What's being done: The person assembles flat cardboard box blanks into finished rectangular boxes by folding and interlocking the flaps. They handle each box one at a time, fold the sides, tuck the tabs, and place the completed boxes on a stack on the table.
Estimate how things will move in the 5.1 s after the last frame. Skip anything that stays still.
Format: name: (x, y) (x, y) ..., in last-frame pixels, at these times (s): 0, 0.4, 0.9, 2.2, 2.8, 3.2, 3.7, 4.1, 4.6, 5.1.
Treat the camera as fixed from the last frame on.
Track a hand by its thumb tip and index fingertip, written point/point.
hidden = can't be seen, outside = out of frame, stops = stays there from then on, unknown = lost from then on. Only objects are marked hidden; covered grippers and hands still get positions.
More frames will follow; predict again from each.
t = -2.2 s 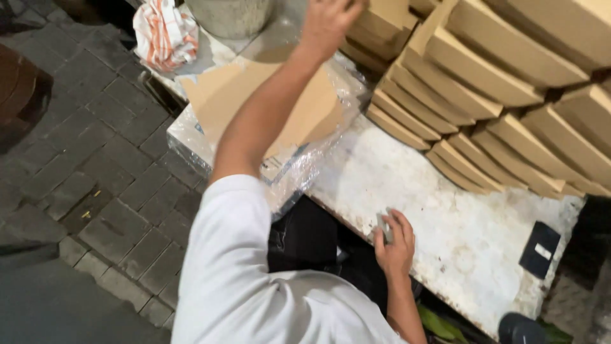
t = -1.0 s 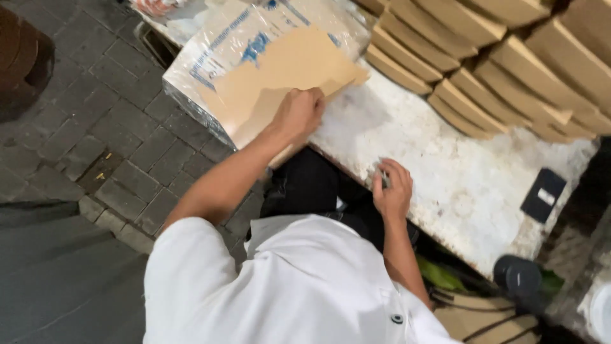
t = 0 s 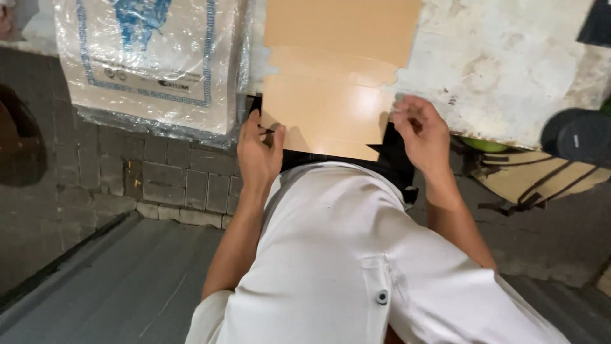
brown cardboard box blank: (336, 62) (349, 69) (346, 68) (341, 92) (342, 94) (342, 92) (326, 93) (326, 97) (325, 107) (317, 107)
left hand: (279, 127)/(255, 113) (295, 112)/(295, 102) (298, 115)/(296, 100) (269, 141)/(269, 134) (288, 141)/(288, 137) (297, 137)/(293, 133) (308, 155)/(302, 150) (351, 151)/(350, 151) stops
right hand: (397, 118)/(406, 100) (392, 127)/(403, 112) (370, 115)/(374, 95) (395, 155)/(390, 147) (365, 143)/(372, 139) (378, 147)/(383, 139) (372, 129)/(363, 119) (368, 135)/(370, 137) (356, 156)/(361, 158) (351, 156)/(354, 158)

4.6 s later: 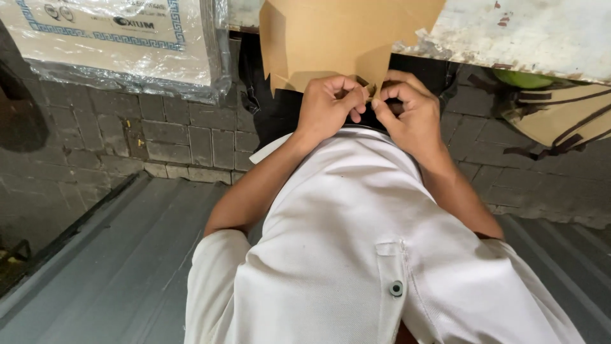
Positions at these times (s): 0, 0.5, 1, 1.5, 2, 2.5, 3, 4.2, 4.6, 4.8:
brown cardboard box blank: (334, 29) (323, 29) (309, 19) outside outside (347, 7) (345, 15) (356, 32) (368, 32) (341, 23)
left hand: (359, 93)/(365, 97) (364, 90)/(367, 95) (367, 79)/(369, 94) (373, 84)/(386, 70) (327, 76)/(313, 83) (341, 75)/(342, 72) (332, 97)/(330, 80) (313, 120)/(314, 117) (313, 110)/(307, 98) (291, 91)/(278, 72)
right hand: (376, 96)/(382, 98) (370, 97)/(374, 99) (371, 83)/(387, 80) (388, 72)/(394, 70) (460, 25)/(469, 28) (364, 114)/(374, 99) (361, 98)/(368, 107) (321, 112)/(323, 101) (327, 114)/(315, 100) (355, 105)/(351, 84)

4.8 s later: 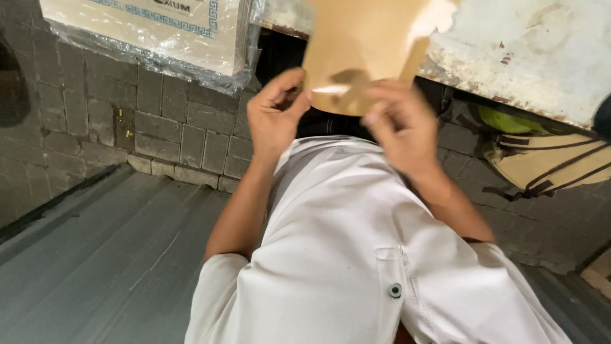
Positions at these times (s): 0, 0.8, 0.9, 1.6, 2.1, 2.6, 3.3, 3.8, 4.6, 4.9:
brown cardboard box blank: (370, 33) (380, 36) (377, 40) (350, 26) (383, 14) (396, 24) (429, 23) (424, 17) (432, 12) (431, 11)
left hand: (312, 90)/(303, 70) (304, 93)/(307, 70) (323, 80)/(325, 60) (407, 55)/(409, 32) (409, 62)/(438, 44) (388, 64)/(390, 37) (395, 58)/(407, 64) (381, 58)/(395, 67) (389, 66)/(396, 72) (391, 64)/(388, 15)
right hand: (371, 110)/(371, 89) (419, 89)/(444, 50) (403, 90)/(441, 47) (410, 88)/(417, 52) (434, 69)/(447, 71) (398, 78)/(392, 76) (404, 66)/(398, 64) (397, 66)/(399, 54) (400, 63)/(397, 44) (399, 64)/(393, 55)

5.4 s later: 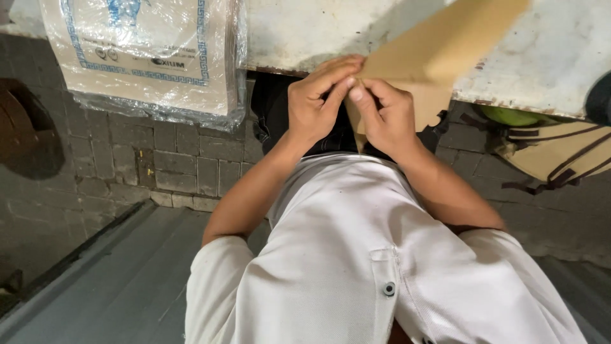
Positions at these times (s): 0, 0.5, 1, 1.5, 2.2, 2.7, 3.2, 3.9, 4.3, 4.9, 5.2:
brown cardboard box blank: (420, 67) (356, 35) (318, 26) (330, 25) (328, 37) (308, 46) (308, 54) (308, 61) (305, 42) (361, 44) (359, 44)
left hand: (350, 78)/(353, 64) (280, 24)/(282, 15) (398, 102)/(374, 51) (338, 61)/(341, 59) (350, 64)/(354, 70) (351, 63)/(353, 80) (342, 83)/(343, 95) (344, 90)/(335, 76) (352, 70)/(348, 63) (288, 88)/(265, 55) (308, 71)/(298, 26)
right hand: (354, 93)/(351, 85) (422, 43)/(452, 1) (411, 54)/(398, 25) (380, 72)/(383, 27) (386, 50)/(383, 45) (364, 80)/(363, 79) (362, 100)/(361, 99) (370, 88)/(397, 41) (358, 102)/(361, 42) (418, 45)/(414, 32) (424, 53)/(412, 23)

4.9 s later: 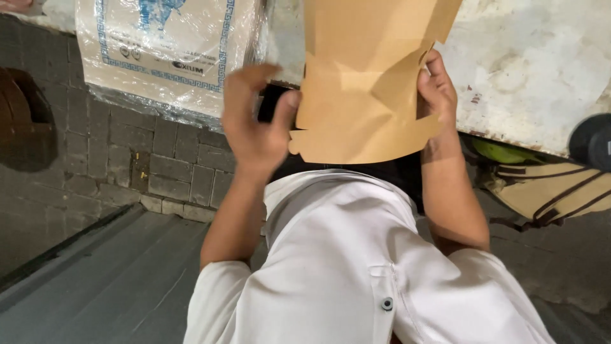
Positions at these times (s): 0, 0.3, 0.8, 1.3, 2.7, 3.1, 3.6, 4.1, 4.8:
brown cardboard box blank: (368, 67) (367, 66) (394, 111) (361, 61) (338, 32) (340, 37) (343, 42) (339, 45) (339, 44)
left hand: (303, 94)/(284, 64) (320, 83)/(313, 44) (330, 103)/(324, 88) (307, 81)/(306, 32) (318, 84)/(327, 84) (345, 71)/(340, 68) (317, 81)/(330, 73) (311, 95)/(327, 83) (317, 101)/(316, 99)
right hand: (419, 72)/(416, 61) (424, 80)/(414, 53) (414, 94)/(419, 45) (432, 79)/(409, 50) (355, 79)/(355, 75) (348, 87)/(357, 60) (344, 80)/(350, 78) (345, 82)/(350, 86) (340, 84)/(348, 64)

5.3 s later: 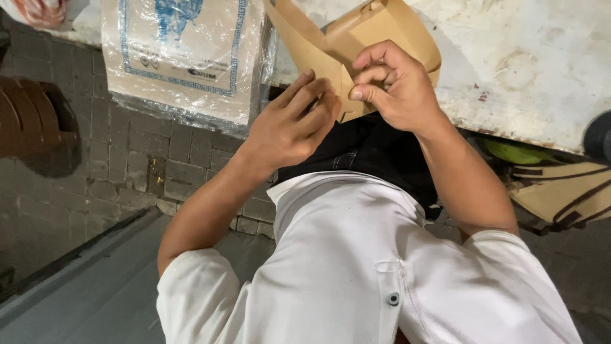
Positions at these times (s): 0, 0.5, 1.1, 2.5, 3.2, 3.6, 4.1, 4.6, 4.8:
brown cardboard box blank: (348, 48) (347, 51) (343, 91) (322, 73) (330, 72) (339, 71) (338, 72) (333, 75) (333, 76)
left hand: (333, 101)/(332, 101) (338, 120)/(294, 61) (266, 52)/(272, 20) (351, 90)/(340, 65) (370, 98)/(372, 94) (381, 99)/(383, 96) (381, 102)/(380, 103) (379, 108)/(376, 108) (376, 105)/(373, 106)
right hand: (349, 90)/(357, 67) (333, 113)/(341, 91) (382, 69)/(392, 18) (366, 100)/(386, 54) (377, 104)/(369, 98) (390, 104)/(387, 104) (392, 103)/(409, 81) (389, 104)/(405, 83) (387, 102)/(410, 87)

